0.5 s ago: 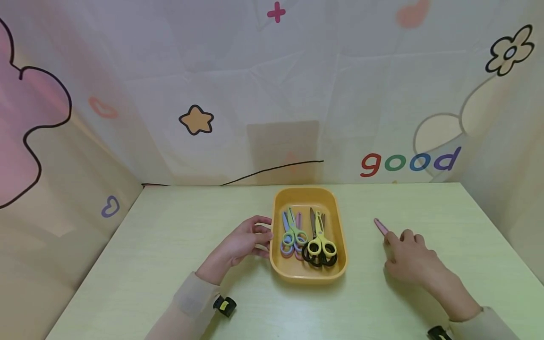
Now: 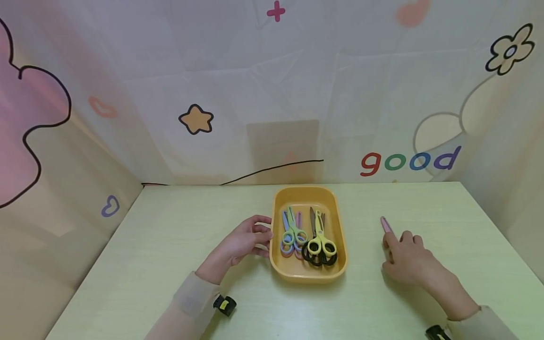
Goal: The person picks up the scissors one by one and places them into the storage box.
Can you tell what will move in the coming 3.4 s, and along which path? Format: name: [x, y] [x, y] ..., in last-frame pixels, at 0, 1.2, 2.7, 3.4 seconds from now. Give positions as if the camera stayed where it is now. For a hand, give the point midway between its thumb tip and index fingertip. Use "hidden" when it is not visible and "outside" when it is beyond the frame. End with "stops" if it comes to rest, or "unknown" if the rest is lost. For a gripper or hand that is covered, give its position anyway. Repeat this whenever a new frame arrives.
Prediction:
small pink scissors: [390, 233] [360, 216] [324, 233] hidden
right hand: [381, 249] [348, 233] [312, 249] unknown

